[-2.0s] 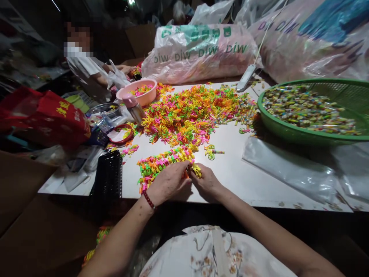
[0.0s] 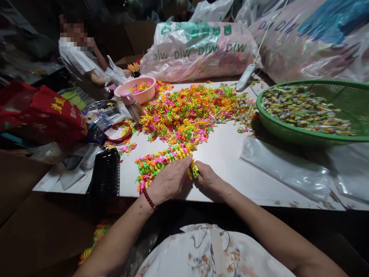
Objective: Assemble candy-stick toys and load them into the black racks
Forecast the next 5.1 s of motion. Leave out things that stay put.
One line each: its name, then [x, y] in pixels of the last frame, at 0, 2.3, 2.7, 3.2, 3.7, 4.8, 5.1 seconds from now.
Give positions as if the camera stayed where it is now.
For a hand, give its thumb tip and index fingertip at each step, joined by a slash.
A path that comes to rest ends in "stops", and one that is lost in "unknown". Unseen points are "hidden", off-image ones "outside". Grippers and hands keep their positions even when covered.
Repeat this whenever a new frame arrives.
left hand: [183, 175]/[194, 158] [156, 184]/[159, 171] [159, 169]/[163, 165] [155, 170]/[159, 172] [155, 173]/[157, 165] [164, 168]/[168, 164] [156, 170]/[156, 155]
right hand: [194, 172]/[193, 175] [235, 125]/[240, 132] [195, 152]/[192, 148] [161, 175]/[158, 167] [163, 175]/[157, 168] [167, 168]/[161, 165] [170, 170]/[164, 154]

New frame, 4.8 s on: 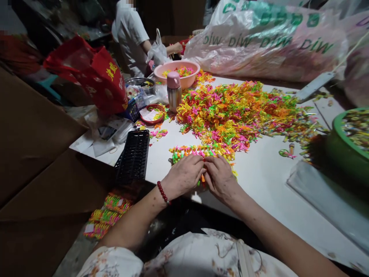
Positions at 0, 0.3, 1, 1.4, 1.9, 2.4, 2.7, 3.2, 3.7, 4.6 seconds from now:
left hand: [205, 170]/[207, 166] [200, 172]/[204, 155] [206, 177]/[209, 154] [203, 178]/[206, 150] [199, 173]/[205, 153] [203, 179]/[205, 163] [202, 179]/[203, 166] [203, 176]/[207, 155] [213, 183]/[219, 161] [212, 168]/[216, 152]
right hand: [205, 171]/[199, 165] [212, 175]/[211, 156] [200, 181]/[205, 157] [203, 168]/[200, 160] [198, 165]/[198, 162] [201, 166]/[200, 165] [203, 163]/[201, 164] [204, 155]/[201, 159] [222, 164]/[221, 149] [211, 160]/[209, 153]

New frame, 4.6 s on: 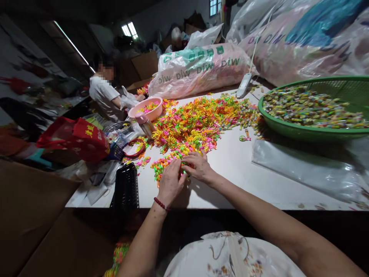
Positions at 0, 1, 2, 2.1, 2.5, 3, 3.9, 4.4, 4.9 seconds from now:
black rack filled with colorful toys: [176, 166] [174, 166] [174, 165] [172, 166] [163, 168] [166, 170] stops
small candy stick: [247, 134] [247, 134] [247, 134] [247, 134] [247, 134] [237, 138] [241, 169] [232, 190] [228, 191]
yellow and pink plastic toy piece: hidden hidden hidden hidden hidden [204, 148] [219, 166] [223, 195] [219, 194]
left hand: [186, 173]/[184, 159] [185, 171]/[181, 158] [195, 169]/[195, 153] [194, 169]/[195, 154] [187, 175]/[188, 160] [210, 156]/[209, 150] [219, 164]/[215, 165] [224, 188]/[230, 195] [219, 187]/[217, 189]
right hand: [182, 167]/[180, 162] [185, 166]/[179, 160] [197, 164]/[191, 158] [196, 165]/[191, 159] [218, 149]/[216, 145] [236, 138]/[239, 141] [238, 170]/[233, 170] [229, 195]/[227, 195] [230, 196]/[225, 191]

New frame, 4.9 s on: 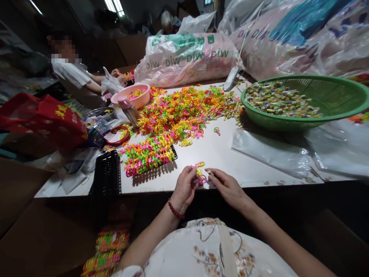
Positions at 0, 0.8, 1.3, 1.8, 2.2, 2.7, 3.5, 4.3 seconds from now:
small candy stick: [208, 172] [210, 177] [209, 178] [204, 175] [200, 174] [195, 165] [183, 149] [178, 152]
yellow and pink plastic toy piece: [199, 174] [203, 176] [202, 174] [201, 174] [199, 172] [193, 163] [183, 148] [178, 151]
left hand: [199, 168]/[197, 171] [200, 168]/[199, 170] [199, 168]/[198, 170] [199, 167]/[199, 172] [196, 166]/[196, 169] [189, 160]/[190, 158] [171, 149]/[175, 140] [169, 147]/[177, 138]
right hand: [209, 176]/[205, 173] [207, 177]/[207, 178] [205, 177]/[205, 176] [207, 178]/[204, 176] [203, 179]/[199, 178] [197, 169]/[190, 167] [179, 152]/[183, 154] [178, 154]/[175, 154]

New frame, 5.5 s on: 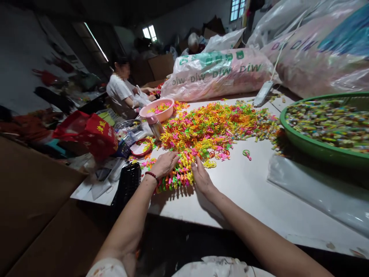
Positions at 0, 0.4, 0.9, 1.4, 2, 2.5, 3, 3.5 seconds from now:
black rack filled with colorful toys: [174, 172] [169, 175] [172, 198] [228, 206] [238, 215] stops
clear plastic bag: [317, 191] [317, 191] [317, 191] [325, 194] outside [331, 211] [314, 224] [271, 198]
left hand: [179, 157]/[179, 153] [176, 156]/[175, 161] [177, 168]/[171, 175] [216, 168]/[206, 178] [310, 235]/[293, 244] [344, 201]/[342, 205] [311, 229]/[290, 241] [257, 162]/[255, 168]
right hand: [192, 163]/[195, 156] [187, 163]/[187, 157] [296, 188]/[295, 181] [341, 189]/[339, 193] outside [350, 223]/[332, 213] [345, 239]/[352, 249] [287, 232]/[290, 225]

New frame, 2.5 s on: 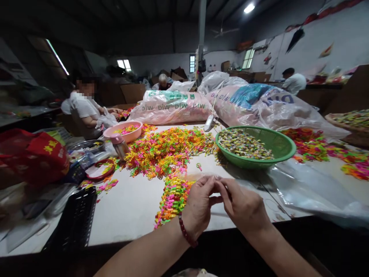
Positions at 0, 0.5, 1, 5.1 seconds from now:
clear plastic bag: [216, 185] [224, 202] [202, 190] [185, 170]
left hand: [216, 176]/[221, 180] [220, 204]/[210, 217] [193, 166]/[194, 171] [155, 188]/[157, 185]
right hand: [220, 187]/[219, 186] [235, 206]/[241, 212] [210, 211]/[212, 207] [192, 190]/[187, 181]

